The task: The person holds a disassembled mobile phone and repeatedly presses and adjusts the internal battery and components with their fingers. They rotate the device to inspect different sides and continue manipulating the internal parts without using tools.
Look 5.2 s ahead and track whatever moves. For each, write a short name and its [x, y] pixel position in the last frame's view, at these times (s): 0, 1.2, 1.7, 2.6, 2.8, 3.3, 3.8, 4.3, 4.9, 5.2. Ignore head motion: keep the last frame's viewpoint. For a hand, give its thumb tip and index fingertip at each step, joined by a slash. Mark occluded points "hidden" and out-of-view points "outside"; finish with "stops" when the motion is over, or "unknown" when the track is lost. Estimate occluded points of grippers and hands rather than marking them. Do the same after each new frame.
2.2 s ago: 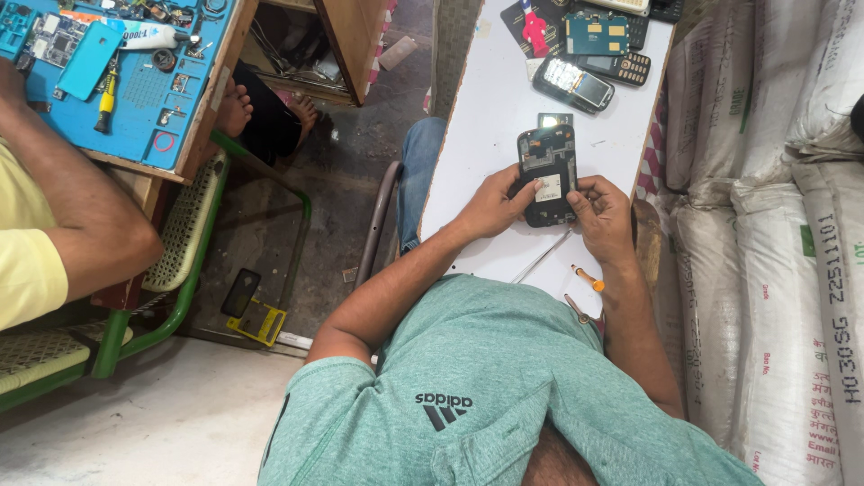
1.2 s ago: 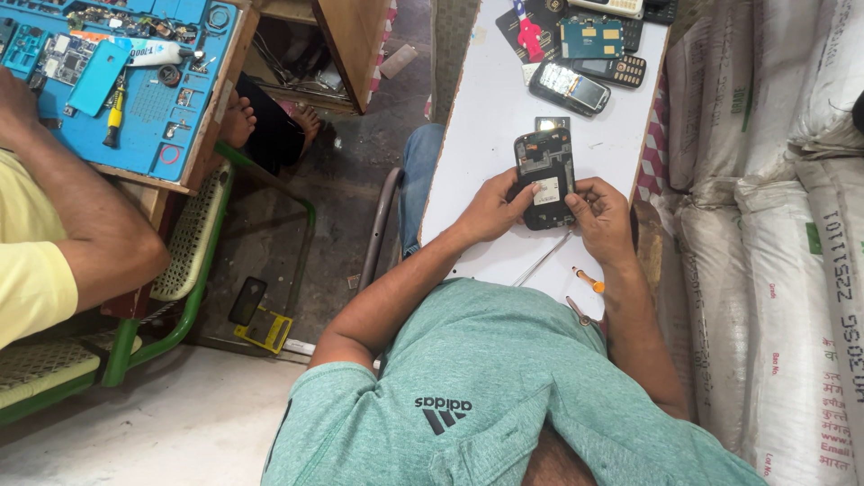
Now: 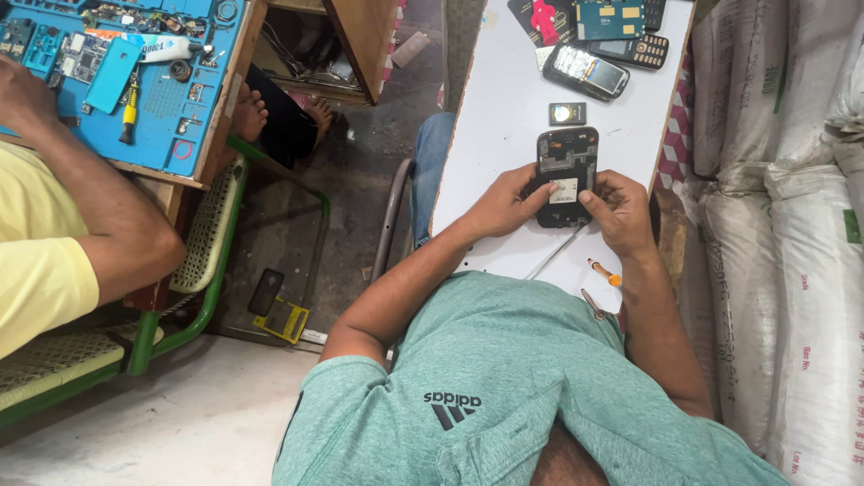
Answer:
left hand: [554, 189]/[559, 178] [544, 170]/[536, 153] [538, 165]/[532, 167] [537, 163]/[531, 167] [536, 163]/[531, 165] [536, 168]/[529, 164] [534, 170]/[524, 170] stops

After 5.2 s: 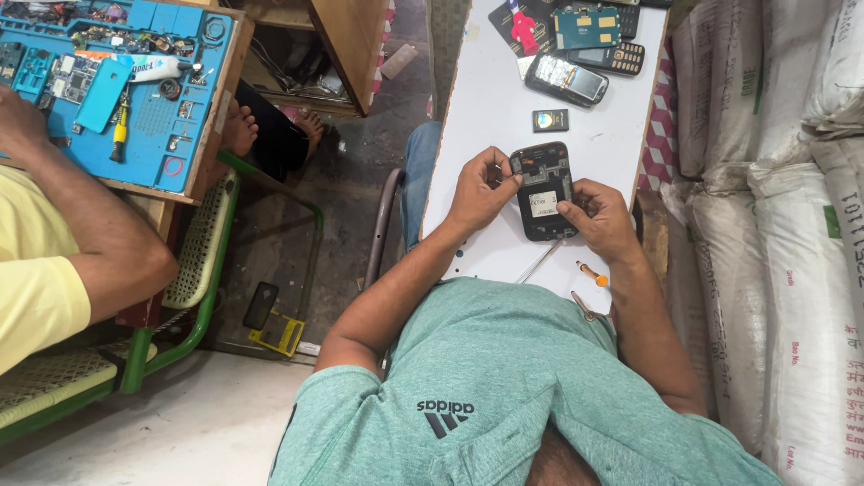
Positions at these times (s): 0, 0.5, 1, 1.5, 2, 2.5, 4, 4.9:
left hand: [520, 177]/[507, 177] [519, 177]/[506, 178] [520, 177]/[507, 178] [520, 177]/[506, 179] [520, 173]/[510, 173] [523, 173]/[513, 172] [528, 175]/[520, 167] [522, 175]/[518, 161]

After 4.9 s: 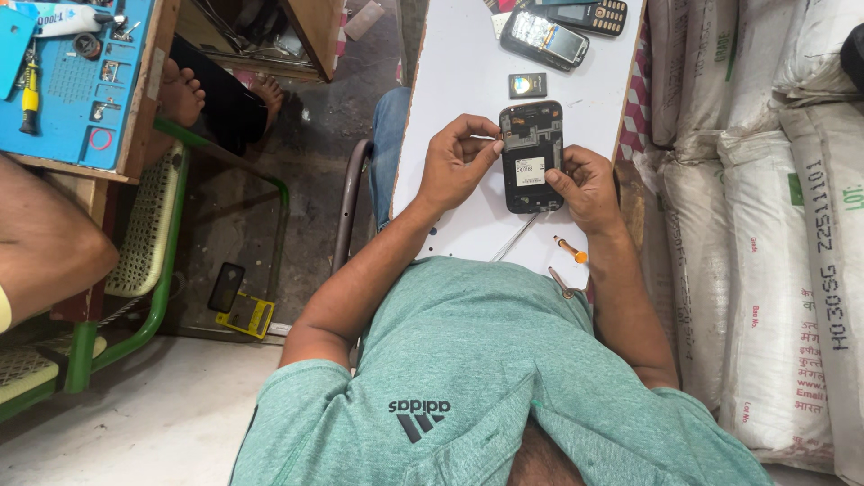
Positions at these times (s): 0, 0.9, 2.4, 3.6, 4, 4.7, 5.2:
disassembled black smartphone: [532, 157] [530, 150] [524, 153] [522, 153] [520, 154] [518, 155] [518, 146]
left hand: [499, 147]/[495, 131] [492, 138]/[491, 126] [484, 129]/[489, 122] [486, 130]/[492, 120] [484, 131]/[488, 130] [483, 131]/[493, 134] [476, 123]/[490, 127]
right hand: [548, 173]/[546, 166] [547, 169]/[545, 162] [542, 168]/[541, 163] [539, 170]/[537, 162] [539, 171]/[534, 163] [537, 173]/[534, 166] [551, 162]/[538, 133]

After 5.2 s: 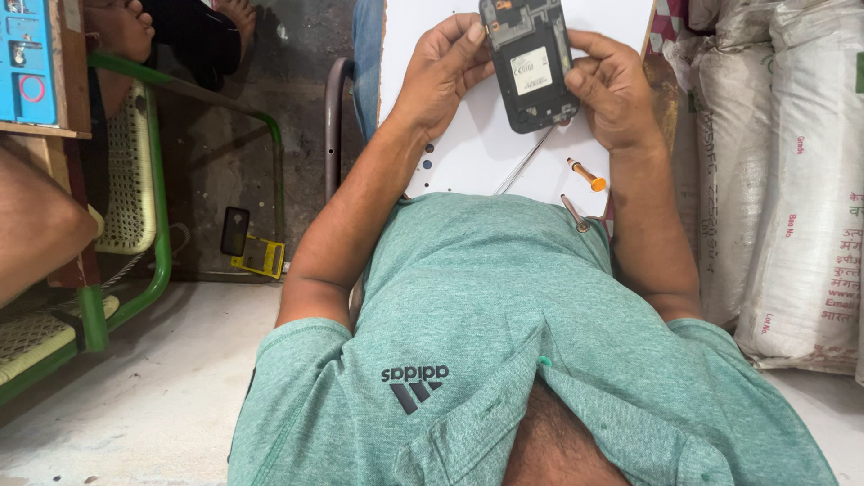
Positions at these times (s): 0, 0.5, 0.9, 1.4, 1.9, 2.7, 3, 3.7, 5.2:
left hand: [478, 31]/[496, 36] [475, 22]/[490, 34] [476, 22]/[484, 28] [503, 44]/[499, 23] [503, 48]/[494, 35] [507, 56]/[498, 39] [511, 56]/[502, 36] stops
right hand: [571, 76]/[555, 40] [566, 76]/[564, 19] [545, 90]/[565, 20] [541, 88]/[561, 14] [548, 79]/[550, 32] [556, 78]/[551, 40] [558, 76]/[553, 37] [560, 80]/[557, 39] [560, 80]/[560, 39]

